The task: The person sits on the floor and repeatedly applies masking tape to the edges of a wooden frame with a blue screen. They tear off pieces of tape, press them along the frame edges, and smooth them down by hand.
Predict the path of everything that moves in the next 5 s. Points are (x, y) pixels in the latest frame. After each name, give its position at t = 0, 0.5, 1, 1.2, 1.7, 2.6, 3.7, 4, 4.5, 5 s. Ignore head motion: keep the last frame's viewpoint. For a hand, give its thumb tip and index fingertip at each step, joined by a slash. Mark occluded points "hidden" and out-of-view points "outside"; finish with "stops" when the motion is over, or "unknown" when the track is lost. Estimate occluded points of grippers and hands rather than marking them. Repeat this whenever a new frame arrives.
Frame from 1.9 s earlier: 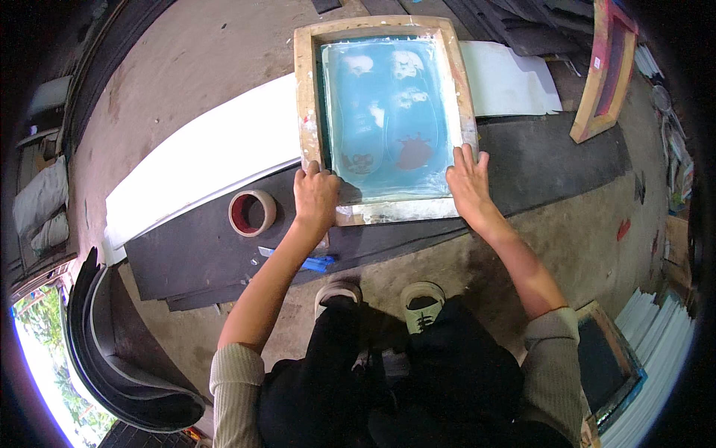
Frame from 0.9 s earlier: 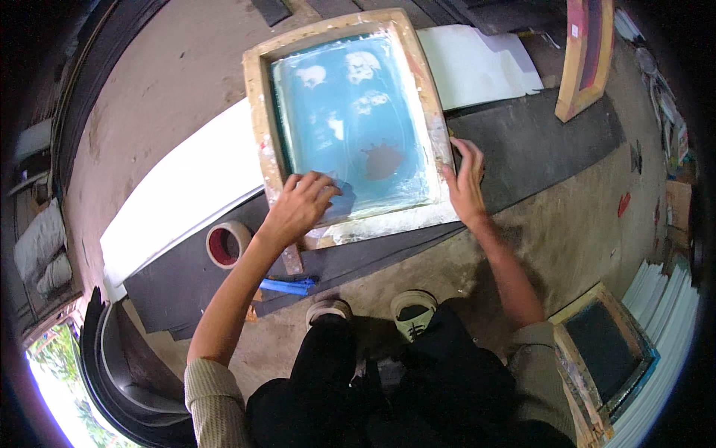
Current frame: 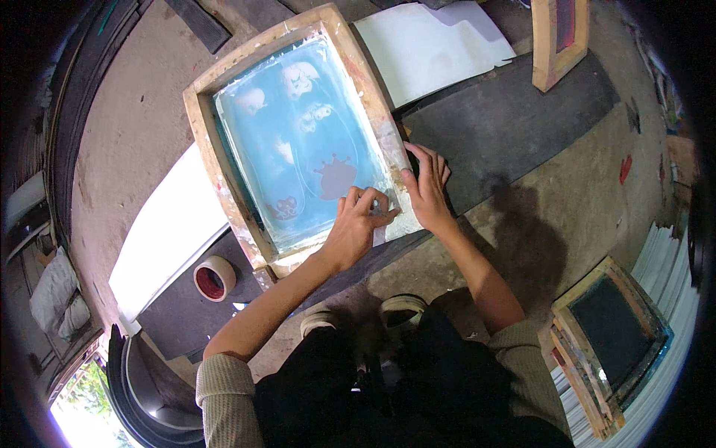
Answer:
left hand: (377, 226)/(399, 215) (358, 213)/(394, 210) (351, 218)/(381, 206) (340, 219)/(370, 209) (251, 240)/(233, 219) (250, 240)/(235, 219) (250, 237)/(241, 220) (302, 268)/(298, 244) (300, 255)/(291, 245) (254, 291)/(239, 276)
right hand: (403, 173)/(408, 146) (402, 173)/(409, 147) (404, 173)/(411, 147) (405, 172)/(411, 145) (393, 203)/(364, 220) (349, 225)/(321, 238) (289, 263)/(287, 253) (367, 240)/(355, 222) (399, 223)/(389, 213) (340, 225)/(330, 195)

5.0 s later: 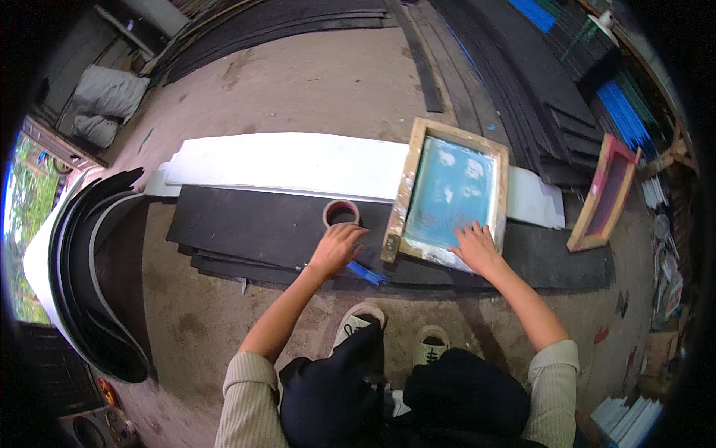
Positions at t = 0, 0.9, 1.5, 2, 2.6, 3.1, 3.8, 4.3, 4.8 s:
roll of tape with red core: (341, 215) (386, 211) (496, 245) (487, 262) (499, 274) (498, 270) (491, 257) (486, 206) (469, 233)
left hand: (361, 251)/(368, 232) (350, 198)/(363, 200) (465, 287)/(493, 216) (471, 300)/(501, 251) (478, 299)/(519, 263) (496, 284)/(485, 246) (478, 276)/(480, 244) (498, 243)/(492, 213) (486, 228)/(456, 222)
right hand: (451, 251)/(456, 233) (408, 246)/(411, 186) (507, 292)/(536, 232) (506, 291)/(521, 250) (514, 303)/(534, 263) (512, 298)/(532, 263) (516, 284)/(532, 246) (515, 236)/(524, 230) (515, 214)/(524, 207)

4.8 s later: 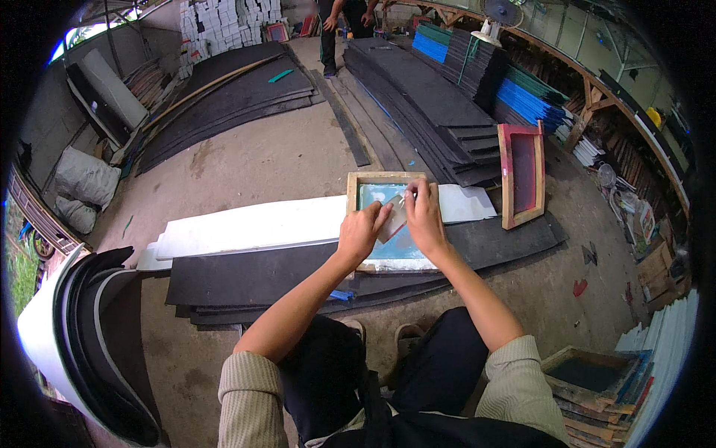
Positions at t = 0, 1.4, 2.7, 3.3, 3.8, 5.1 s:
roll of tape with red core: (386, 220) (316, 261) (332, 265) (331, 264) (332, 259) (324, 267)
blue utility knife: (339, 295) (339, 295) (339, 295) (326, 293) (361, 272) (346, 303)
left hand: (393, 210)/(377, 217) (334, 255)/(319, 258) (351, 266)/(336, 254) (281, 295)/(278, 292) (346, 258)/(345, 252) (339, 267)/(326, 259)
right hand: (406, 195)/(411, 189) (431, 267)/(444, 262) (423, 270)/(430, 265) (334, 301)/(333, 288) (359, 280)/(368, 280) (344, 312)/(353, 312)

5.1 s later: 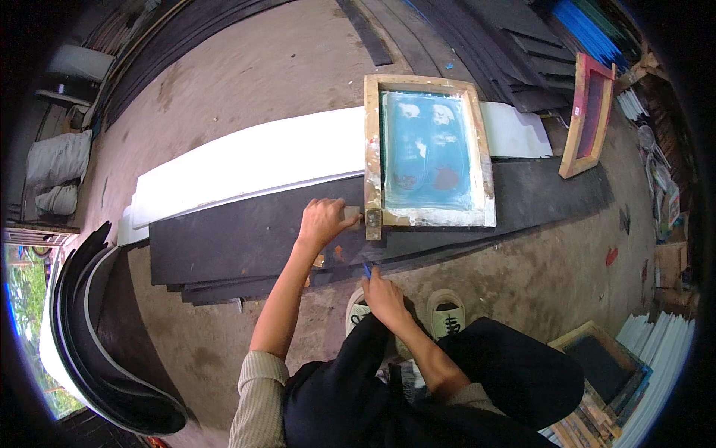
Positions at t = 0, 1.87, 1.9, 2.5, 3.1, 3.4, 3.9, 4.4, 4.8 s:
roll of tape with red core: (336, 217) (307, 212) stops
blue utility knife: (368, 271) (361, 253) stops
strip of clear tape: (433, 216) (434, 212) (438, 210) (510, 147) (494, 160) (449, 175) (431, 203) (428, 206) (427, 209)
left hand: (357, 218)/(338, 204) (383, 204)/(375, 199) (384, 203)/(376, 198) (380, 128)/(365, 108) (366, 114)/(363, 130) (380, 156)/(369, 162) (382, 189)/(368, 187) (379, 196)/(372, 196) (376, 202)/(376, 202)
right hand: (366, 279)/(376, 275) (476, 213)/(479, 207) (479, 212)/(482, 206) (575, 156)/(585, 136) (565, 157)/(562, 156) (510, 172)/(511, 173) (479, 200)/(491, 185) (477, 197)/(476, 188) (473, 200)/(471, 192)

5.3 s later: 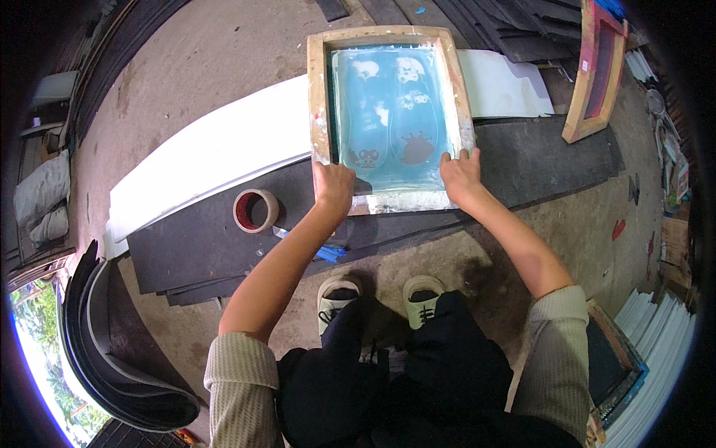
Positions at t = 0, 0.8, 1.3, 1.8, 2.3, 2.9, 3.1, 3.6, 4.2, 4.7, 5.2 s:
strip of clear tape: (397, 187) (395, 190) (392, 193) (394, 195) (395, 198) (400, 201) stops
left hand: (338, 186)/(339, 187) (337, 181)/(334, 168) (365, 216)/(383, 171) (344, 206)/(350, 179) (334, 201)/(338, 194) (332, 207)/(344, 196) (331, 210)/(344, 201) (329, 229)/(341, 209) (365, 238)/(360, 197) (334, 205)/(324, 185) (325, 191)/(314, 170)
right hand: (452, 178)/(451, 164) (451, 172)/(450, 164) (404, 210)/(400, 191) (444, 204)/(440, 190) (451, 198)/(450, 193) (467, 200)/(459, 193) (467, 206)/(459, 198) (474, 220)/(462, 204) (401, 223)/(392, 198) (448, 204)/(451, 190) (361, 202)/(362, 199)

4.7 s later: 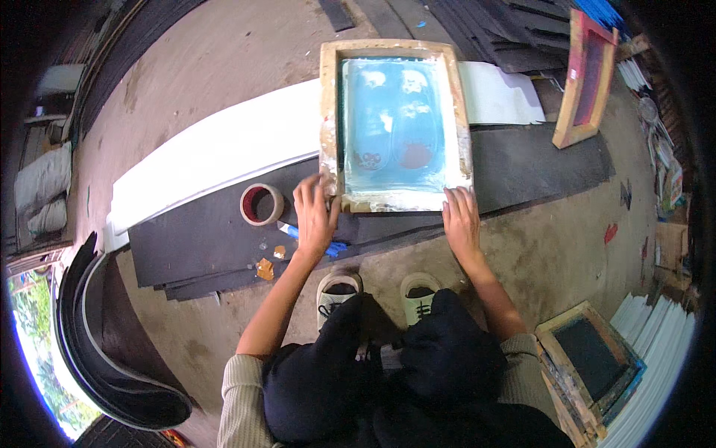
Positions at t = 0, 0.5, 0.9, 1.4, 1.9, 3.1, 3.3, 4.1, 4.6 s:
wooden frame with blue screen: (395, 125) (395, 125) (395, 125) (395, 125) (393, 108) (392, 137) (394, 147) (379, 145) (379, 145)
left hand: (337, 204)/(328, 184) (329, 190)/(318, 170) (329, 188)/(316, 169) (337, 183)/(313, 161) (344, 173)/(308, 151) (306, 149)/(290, 145) (312, 156)/(293, 151) (260, 219)/(255, 207) (263, 214)/(263, 202)
right hand: (444, 204)/(446, 190) (363, 201)/(363, 199) (347, 218)/(345, 192) (433, 213)/(448, 184) (425, 181)/(459, 192) (480, 144)/(499, 125) (472, 149)/(489, 132) (364, 154)/(356, 135) (298, 194)/(281, 166)

